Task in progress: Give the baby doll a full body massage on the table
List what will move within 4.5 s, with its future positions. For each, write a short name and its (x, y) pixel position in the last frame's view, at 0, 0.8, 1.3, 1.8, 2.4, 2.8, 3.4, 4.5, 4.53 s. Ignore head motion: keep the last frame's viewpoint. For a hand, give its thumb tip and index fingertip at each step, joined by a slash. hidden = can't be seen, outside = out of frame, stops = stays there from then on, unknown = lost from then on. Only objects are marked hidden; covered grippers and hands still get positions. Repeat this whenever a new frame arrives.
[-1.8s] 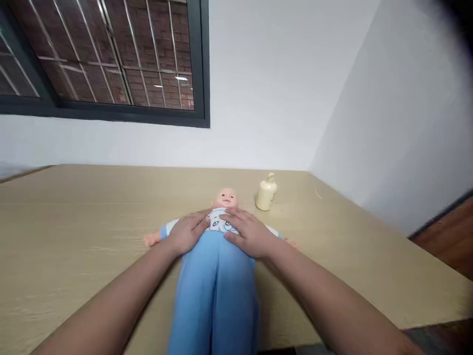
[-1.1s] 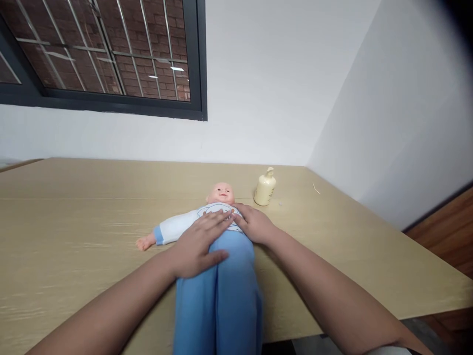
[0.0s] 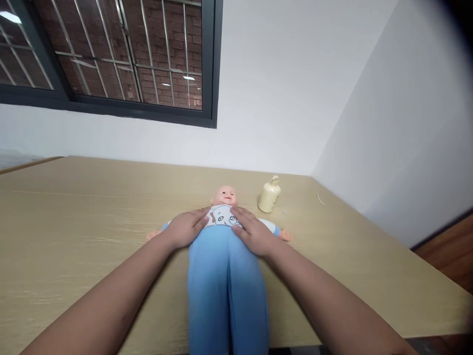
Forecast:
baby doll in blue and white outfit: (224, 245) (218, 237) (217, 231) stops
left hand: (210, 218)/(215, 209) (175, 220)/(174, 216) (171, 212)/(169, 212) (170, 213)/(166, 215) (170, 213)/(164, 217) (169, 213)/(168, 214) (171, 213)/(165, 217) (169, 213)/(166, 215) (169, 214)/(167, 214)
right hand: (232, 229)/(228, 211) (260, 228)/(266, 222) (266, 215)/(268, 216) (266, 210)/(269, 215) (263, 218)/(270, 217) (266, 213)/(267, 215) (263, 213)/(269, 217) (267, 212)/(269, 215) (267, 212)/(269, 215)

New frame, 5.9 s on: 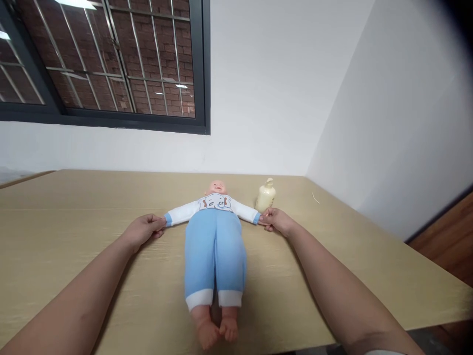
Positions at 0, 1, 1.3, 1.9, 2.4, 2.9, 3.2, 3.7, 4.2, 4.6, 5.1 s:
baby doll in blue and white outfit: (215, 235) (216, 233) (216, 231) (215, 224) (215, 221) (214, 219) (214, 218) (213, 217) (214, 217) (212, 221) (216, 225)
right hand: (259, 219)/(264, 219) (264, 222)/(264, 217) (259, 221)/(263, 221) (259, 213)/(267, 217) (263, 215)/(268, 218) (266, 223)/(263, 217) (259, 221)/(263, 217) (261, 213)/(269, 218) (260, 221)/(263, 218) (260, 203)/(260, 207) (232, 231)/(228, 217)

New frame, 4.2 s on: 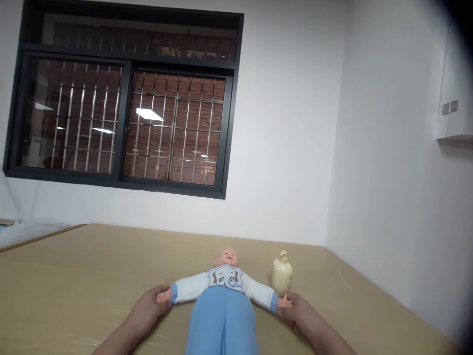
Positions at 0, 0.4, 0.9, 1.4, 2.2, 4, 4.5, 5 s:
baby doll in blue and white outfit: (224, 299) (222, 305) (227, 313) (224, 316) (225, 333) (225, 345) stops
left hand: (172, 306)/(174, 299) (178, 283)/(177, 285) (209, 324)/(215, 292) (176, 279)/(182, 276) (196, 290)/(207, 282) (210, 310)/(213, 289) (163, 277)/(175, 292) (203, 299)/(210, 284)
right hand: (279, 314)/(283, 309) (277, 284)/(277, 290) (246, 326)/(240, 300) (286, 280)/(274, 280) (261, 301)/(251, 285) (248, 325)/(241, 298) (290, 283)/(277, 297) unknown

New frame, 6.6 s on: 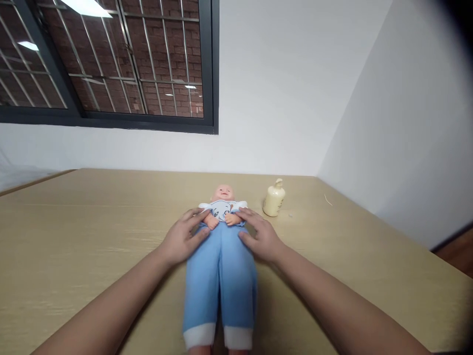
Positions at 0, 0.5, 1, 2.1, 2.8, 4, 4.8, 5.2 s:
baby doll in blue and white outfit: (221, 246) (221, 244) (223, 244) (221, 245) (222, 243) (222, 245) (223, 244) (235, 246)
left hand: (209, 229)/(211, 211) (185, 209)/(194, 206) (165, 209)/(174, 215) (160, 200)/(179, 206) unknown
right hand: (241, 232)/(236, 213) (264, 206)/(252, 204) (281, 201)/(267, 212) (278, 198)/(262, 203) (263, 206)/(249, 204) (280, 200)/(269, 204) (258, 220)/(259, 205) (264, 210)/(266, 206)

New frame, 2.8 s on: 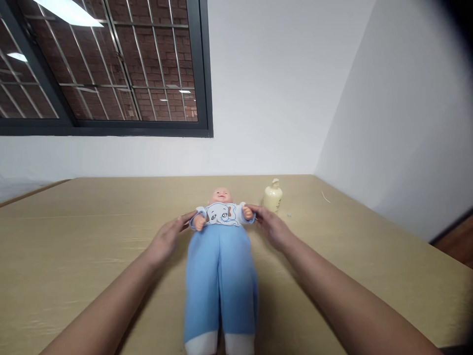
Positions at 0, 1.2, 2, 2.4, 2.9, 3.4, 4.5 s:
baby doll in blue and white outfit: (220, 248) (221, 250) (222, 249) (234, 250) (232, 246) (227, 242) (233, 246)
right hand: (261, 208)/(247, 207) (278, 201)/(266, 206) (256, 223)/(257, 208) (262, 212)/(264, 208) (256, 214)/(261, 203) (236, 239)/(235, 211) unknown

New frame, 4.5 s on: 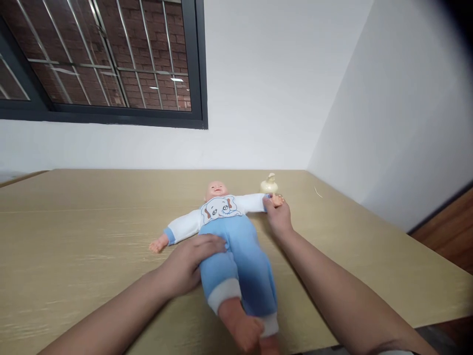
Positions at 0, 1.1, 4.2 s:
left hand: (211, 261)/(230, 252) (214, 271)/(235, 250) (211, 259)/(225, 233)

